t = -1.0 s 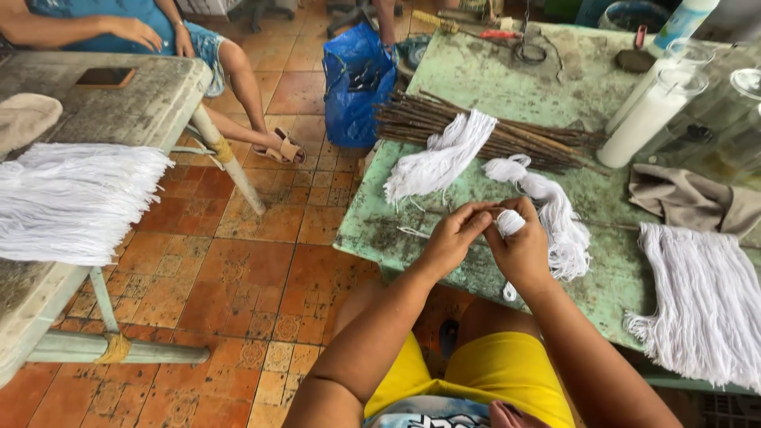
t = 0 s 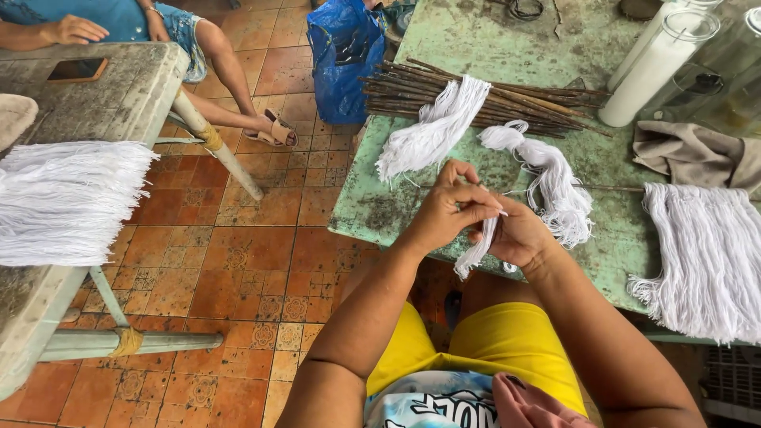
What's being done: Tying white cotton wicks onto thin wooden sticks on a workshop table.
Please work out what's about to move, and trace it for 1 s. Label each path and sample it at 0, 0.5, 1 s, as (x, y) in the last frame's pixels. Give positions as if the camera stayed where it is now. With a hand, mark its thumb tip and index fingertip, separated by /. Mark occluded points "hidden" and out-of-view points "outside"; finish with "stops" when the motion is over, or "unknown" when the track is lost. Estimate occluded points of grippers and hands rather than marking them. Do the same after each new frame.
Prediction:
small bundle of white cotton wicks: (485, 235) (507, 210) (509, 211)
left hand: (496, 206)/(496, 199) (473, 188)/(472, 190) (474, 193)/(470, 195)
right hand: (484, 194)/(478, 202) (489, 187)/(488, 190) (489, 192)/(488, 188)

